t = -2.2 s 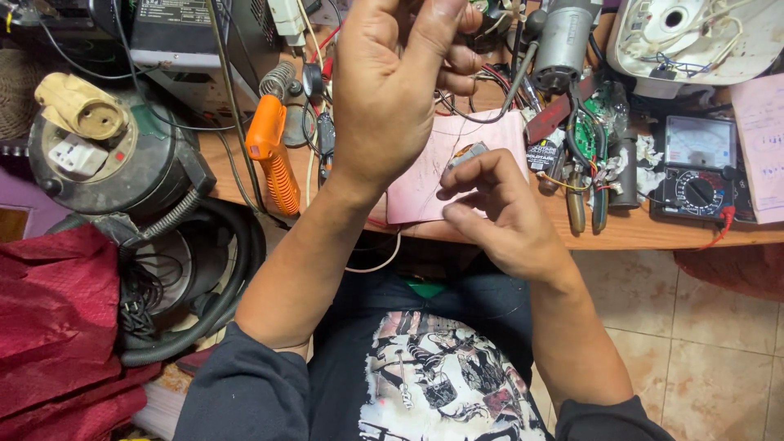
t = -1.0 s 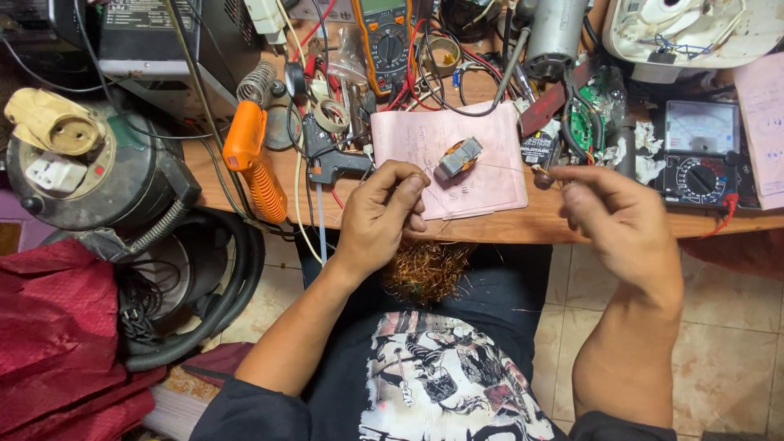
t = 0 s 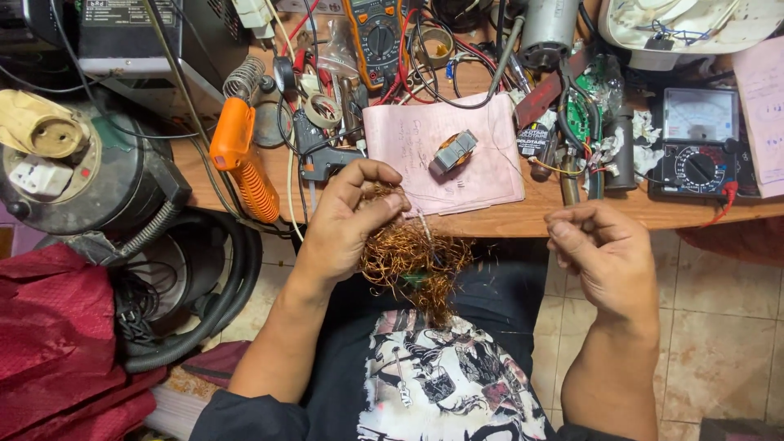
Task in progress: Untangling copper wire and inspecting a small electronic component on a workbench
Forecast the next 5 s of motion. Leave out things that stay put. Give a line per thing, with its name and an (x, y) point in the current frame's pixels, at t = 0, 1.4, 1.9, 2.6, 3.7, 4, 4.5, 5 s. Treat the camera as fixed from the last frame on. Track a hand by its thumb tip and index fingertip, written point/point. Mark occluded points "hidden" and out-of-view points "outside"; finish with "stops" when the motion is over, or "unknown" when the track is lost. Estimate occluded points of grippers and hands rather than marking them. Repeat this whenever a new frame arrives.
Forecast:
small metal transformer: (454, 152) (454, 152) (454, 152) (454, 152) (454, 152) (448, 148) (442, 94) (441, 97)
tangled bundle of copper wire: (410, 255) (435, 236) (434, 240) (423, 242) (424, 253) (426, 244) (420, 238) (420, 240)
left hand: (397, 201)/(394, 180) (437, 154)/(453, 140) (455, 187)/(449, 167) (414, 152)/(410, 143) (422, 142)/(426, 137) (405, 160)/(409, 161) (405, 178)/(410, 177) (408, 175)/(413, 173)
right hand: (554, 225)/(554, 218) (448, 180)/(453, 141) (458, 152)/(467, 148) (520, 129)/(529, 134) (451, 168)/(442, 123) (455, 161)/(432, 126) (446, 111)/(441, 92) (434, 122)/(436, 88)

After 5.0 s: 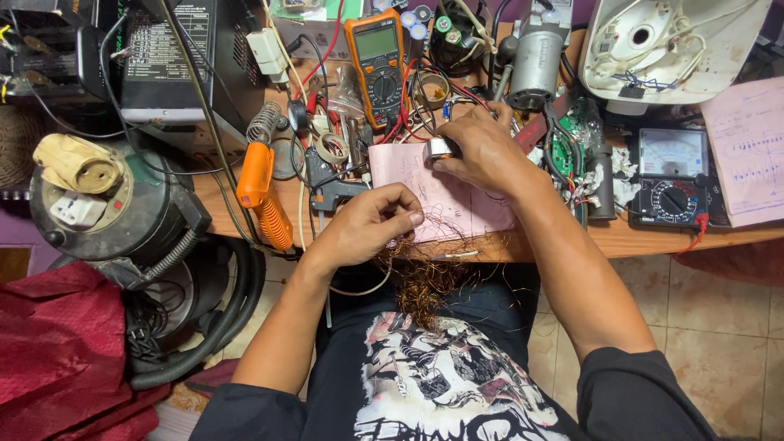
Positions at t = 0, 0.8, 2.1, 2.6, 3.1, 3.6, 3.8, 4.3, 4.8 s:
tangled bundle of copper wire: (425, 277) (432, 284) (438, 287) (442, 298) (485, 316) (500, 311) (494, 325) (435, 277) (410, 282)
left hand: (414, 218)/(419, 217) (411, 252)/(404, 244) (403, 234)/(414, 225) (449, 274)/(442, 259) (500, 302)/(510, 259) (500, 310)/(511, 278) (484, 321)/(477, 302) (446, 268)/(429, 281) (397, 229)/(399, 256)
right hand: (437, 167)/(438, 138) (458, 254)/(464, 271) (520, 281)/(509, 284) (573, 219)/(567, 206) (623, 176)/(641, 159) (703, 153)/(724, 113) outside outside/(783, 252) (749, 294)/(742, 288)

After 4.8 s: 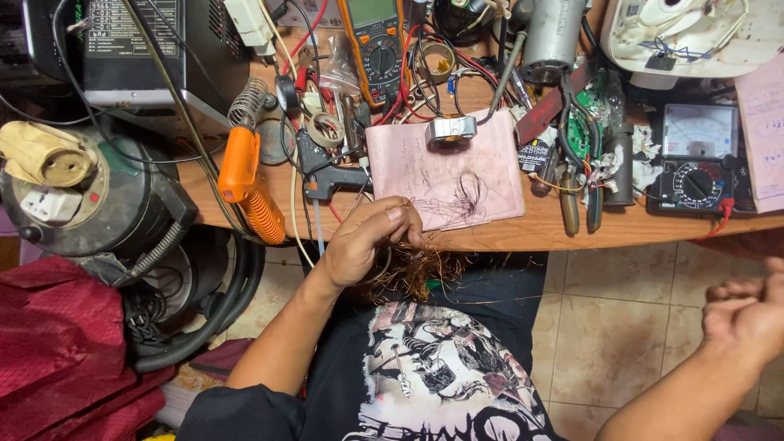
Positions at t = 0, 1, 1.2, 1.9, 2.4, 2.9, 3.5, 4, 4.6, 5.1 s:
tangled bundle of copper wire: (410, 263) (423, 258) (423, 253) (414, 263) (415, 258) (418, 261) (414, 263) (425, 261) (424, 263) (417, 266)
left hand: (396, 211)/(399, 239) (418, 234)/(401, 191) (419, 252)/(416, 200) (416, 204)/(420, 200) (421, 211)/(422, 198) (427, 218)/(427, 207) (388, 181)/(394, 183) (430, 213)/(436, 211) (421, 208)/(416, 200) (423, 198)/(426, 195)
right hand: (761, 279)/(755, 273) (468, 206)/(445, 204) (471, 222)/(447, 221) (439, 174)/(440, 170) (468, 180)/(468, 174) (439, 199)/(435, 185) (471, 198)/(489, 181) (452, 218)/(476, 202) (450, 220)/(470, 190) (462, 204)/(475, 186)

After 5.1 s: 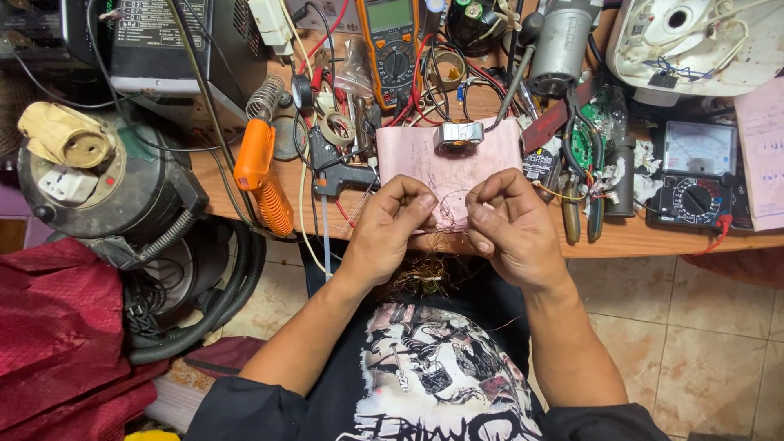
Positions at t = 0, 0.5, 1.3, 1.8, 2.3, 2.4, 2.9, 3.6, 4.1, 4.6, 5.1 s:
left hand: (433, 203)/(437, 201) (454, 234)/(446, 208) (422, 211)/(417, 186) (425, 206)/(426, 180) (447, 239)/(447, 190) (444, 237)/(446, 193) (421, 203)/(413, 172) (417, 212)/(414, 179) (438, 224)/(431, 181) (426, 201)/(415, 176) (439, 212)/(424, 185)
right hand: (472, 210)/(485, 194) (459, 232)/(478, 202) (486, 232)/(500, 203) (511, 200)/(513, 170) (501, 186)/(487, 180) (504, 186)/(495, 168) (497, 211)/(490, 207) (547, 190)/(539, 171) (482, 189)/(476, 191) (459, 210)/(454, 211) (453, 207)/(451, 204)

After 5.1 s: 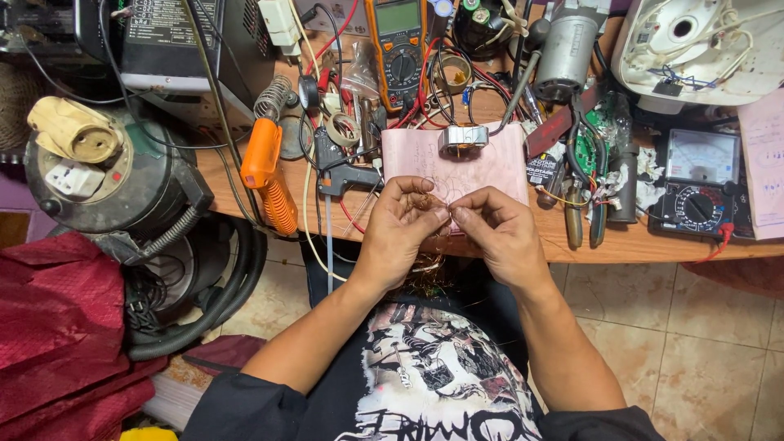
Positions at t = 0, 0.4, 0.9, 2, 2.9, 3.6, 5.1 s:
left hand: (442, 215)/(428, 188) (440, 215)/(429, 201) (423, 210)/(426, 214) (414, 201)/(412, 188) (433, 216)/(423, 187) (418, 205)/(407, 183) (417, 188)/(399, 171)
right hand: (457, 210)/(455, 207) (455, 213)/(455, 211) (457, 216)/(453, 211) (532, 176)/(524, 179) (467, 215)/(463, 202) (472, 219)/(474, 204) (471, 219)/(471, 213)

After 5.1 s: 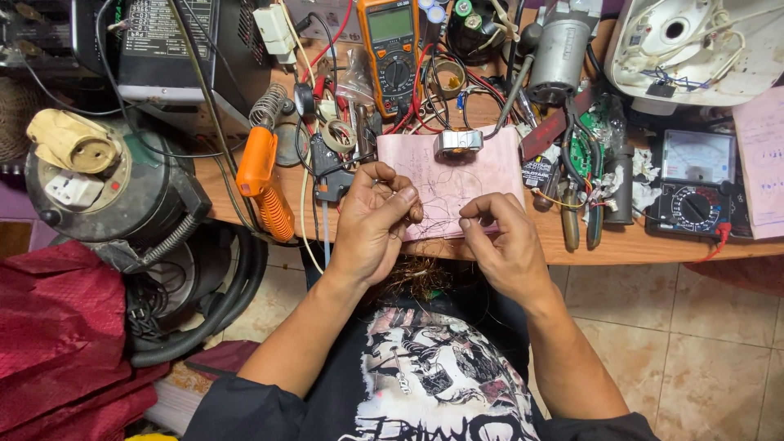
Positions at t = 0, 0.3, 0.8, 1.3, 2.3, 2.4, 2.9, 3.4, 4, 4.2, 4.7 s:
left hand: (409, 191)/(391, 174) (413, 192)/(396, 175) (437, 209)/(424, 194) (432, 208)/(425, 190) (439, 218)/(443, 208) (440, 223)/(444, 202) (432, 203)/(432, 188) (433, 210)/(434, 198) (447, 230)/(451, 227) (442, 234)/(444, 230) (439, 221)/(437, 215)
right hand: (464, 221)/(464, 214) (466, 218)/(462, 208) (470, 210)/(472, 202) (455, 228)/(452, 220) (446, 219)/(451, 203) (455, 213)/(460, 197) (538, 204)/(563, 126) (521, 194)/(524, 165) (542, 162)/(538, 155) (578, 153)/(574, 138) (464, 208)/(460, 204)

